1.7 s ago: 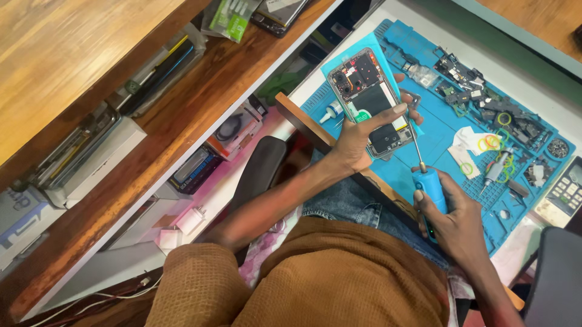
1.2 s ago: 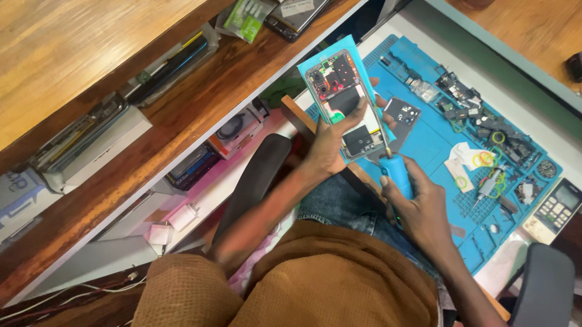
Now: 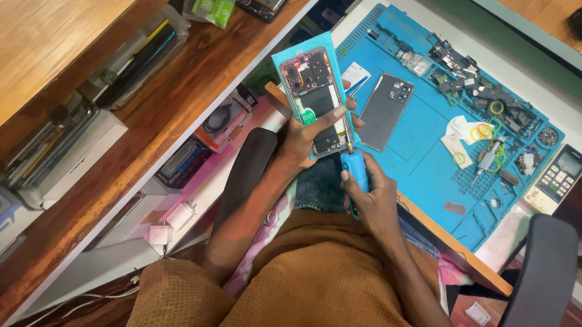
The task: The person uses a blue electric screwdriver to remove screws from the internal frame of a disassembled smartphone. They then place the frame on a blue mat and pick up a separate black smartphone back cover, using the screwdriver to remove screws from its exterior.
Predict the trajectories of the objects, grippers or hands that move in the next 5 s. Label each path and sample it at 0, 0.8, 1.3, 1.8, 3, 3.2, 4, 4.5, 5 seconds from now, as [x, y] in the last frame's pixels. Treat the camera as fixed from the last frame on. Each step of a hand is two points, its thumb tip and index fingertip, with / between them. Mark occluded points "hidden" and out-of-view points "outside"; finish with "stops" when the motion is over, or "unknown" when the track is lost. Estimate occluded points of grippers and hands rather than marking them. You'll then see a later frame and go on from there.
left hand: [341, 111]/[345, 81] [346, 118]/[346, 84] [347, 121]/[348, 86] [344, 117]/[340, 81] [343, 124]/[335, 77] [346, 126]/[339, 80] [346, 128]/[345, 81] [351, 132]/[353, 87] [350, 131]/[353, 86]

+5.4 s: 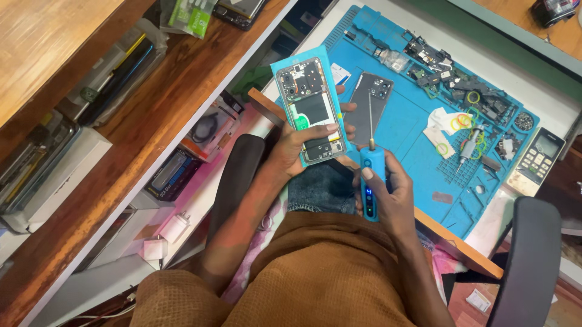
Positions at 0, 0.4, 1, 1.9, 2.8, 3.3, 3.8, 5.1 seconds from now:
blue electric screwdriver: [372, 167] [371, 166] [363, 168] [360, 170] [351, 171] stops
left hand: [335, 129]/[340, 87] [329, 108]/[354, 105] [328, 108]/[339, 82] [324, 104]/[335, 78] [324, 106]/[329, 77] [333, 120]/[330, 80] [333, 121]/[329, 83] [335, 127]/[333, 89]
right hand: [364, 168]/[361, 151] [362, 168]/[360, 150] [350, 173]/[353, 152] [348, 178]/[352, 148] [340, 178]/[342, 150] [341, 178]/[340, 154] [339, 178]/[339, 156] [339, 178]/[344, 154]

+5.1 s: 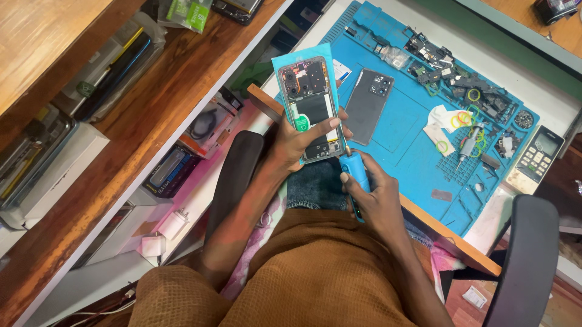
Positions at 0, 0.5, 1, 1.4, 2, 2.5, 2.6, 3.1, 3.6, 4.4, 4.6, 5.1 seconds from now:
opened smartphone frame with blue backing sheet: [312, 110] [313, 111] [313, 110] [304, 102] [288, 98] [286, 100] [285, 100] [283, 100] [285, 101] [338, 148] [338, 155] [300, 134]
blue electric screwdriver: [354, 170] [353, 170] [354, 169] [361, 171] [349, 174] [350, 176] [350, 176] [349, 178] [349, 180] [426, 159] [421, 151] [380, 169]
left hand: [337, 124]/[335, 87] [342, 124]/[340, 83] [342, 123]/[339, 84] [325, 104]/[322, 70] [315, 98]/[297, 63] [312, 98]/[293, 65] [312, 97]/[293, 64] [309, 97]/[287, 63] [309, 98]/[291, 63] [377, 172]/[372, 103] [385, 173]/[386, 121] [348, 124]/[342, 96]
right hand: [341, 176]/[345, 152] [340, 174]/[344, 155] [341, 174]/[344, 156] [348, 177]/[346, 160] [339, 179]/[340, 162] [339, 181]/[340, 165] [339, 181]/[340, 165] [338, 182]/[339, 168] [337, 184]/[340, 167] [395, 156]/[420, 138] [391, 150]/[413, 132] [371, 170]/[371, 144]

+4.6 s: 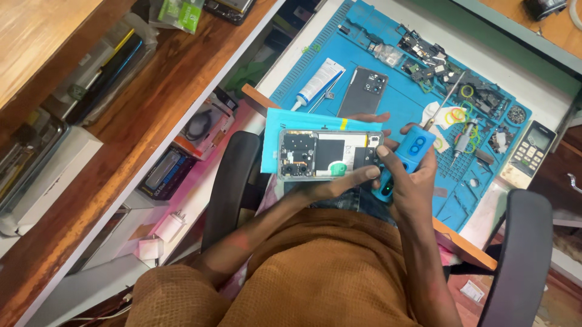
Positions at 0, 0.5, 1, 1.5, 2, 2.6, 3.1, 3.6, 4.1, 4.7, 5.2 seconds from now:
opened smartphone frame with blue backing sheet: [330, 155] [292, 135] [295, 139] [294, 141] [295, 139] [296, 139] [293, 140] [285, 136] [282, 133] stops
blue electric screwdriver: [413, 150] [372, 168] [353, 174] [351, 173] [353, 173] [355, 174] [351, 175] [347, 181] [347, 183] stops
left hand: [377, 172]/[377, 120] [339, 124]/[333, 96] [343, 132]/[356, 124] [344, 131]/[357, 125] [344, 129]/[359, 124] [347, 132]/[347, 102] [345, 130]/[356, 118] [330, 119]/[346, 115] [322, 117]/[340, 112] [325, 116]/[341, 112] [321, 115]/[334, 108]
right hand: [383, 149]/[405, 131] [364, 169]/[363, 144] [343, 178]/[341, 156] [342, 177]/[339, 156] [342, 175]/[341, 157] [344, 178]/[341, 158] [338, 177]/[339, 158] [335, 183]/[334, 165] [337, 188]/[334, 170] stops

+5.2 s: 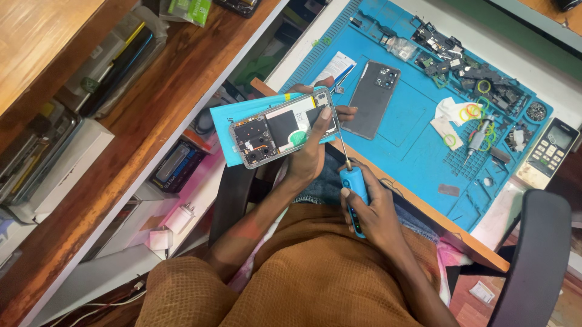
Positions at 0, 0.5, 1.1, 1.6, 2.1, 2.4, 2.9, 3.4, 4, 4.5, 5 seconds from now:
opened smartphone frame with blue backing sheet: [284, 128] [308, 143] [384, 187] [374, 169] [356, 154] [356, 153] [358, 153] [360, 157] [371, 160] [375, 152] [369, 161]
blue electric screwdriver: [353, 183] [389, 168] [461, 157] [432, 150] [391, 178] [381, 186] [383, 184] [387, 182] [403, 182] [416, 180] [408, 179]
left hand: [327, 111]/[341, 105] [354, 136]/[345, 106] [355, 124]/[393, 127] [384, 155]/[400, 120] [337, 109]/[373, 91] [339, 107]/[379, 96] [342, 110]/[381, 105] [347, 112]/[387, 108] [362, 119]/[396, 115] [387, 141]/[393, 93] [388, 135]/[398, 100]
right hand: [342, 189]/[340, 170] [369, 167]/[382, 148] [423, 161]/[448, 135] [403, 146]/[415, 134] [376, 188]/[388, 141] [368, 199]/[381, 146] [369, 197]/[387, 143] [374, 196]/[389, 141] [386, 193]/[408, 142] [400, 185]/[436, 138] [392, 187]/[414, 143]

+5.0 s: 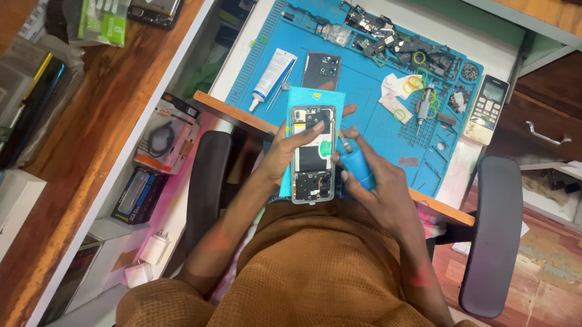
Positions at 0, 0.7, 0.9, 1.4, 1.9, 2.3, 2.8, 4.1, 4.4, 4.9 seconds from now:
opened smartphone frame with blue backing sheet: [313, 153] [307, 154] [307, 153] [304, 152] [303, 152] [306, 148] [303, 156] [303, 159] [303, 155] [299, 146]
blue electric screwdriver: [355, 163] [351, 164] [352, 164] [353, 162] [356, 164] [349, 164] [361, 161] [379, 156] [383, 154] [341, 168]
left hand: [323, 124]/[331, 86] [318, 124]/[330, 91] [317, 123]/[329, 93] [314, 123]/[326, 90] [313, 124]/[326, 92] [316, 123]/[319, 81] [316, 129]/[329, 93] [318, 135]/[336, 103] [317, 132]/[330, 91] [311, 119]/[304, 72]
right hand: [341, 174]/[353, 127] [338, 177]/[345, 135] [338, 176]/[347, 134] [341, 173]/[349, 132] [342, 174]/[353, 134] [337, 173]/[347, 134] [351, 177]/[357, 130] [369, 174]/[367, 125] [368, 163]/[375, 120] [328, 174]/[336, 132]

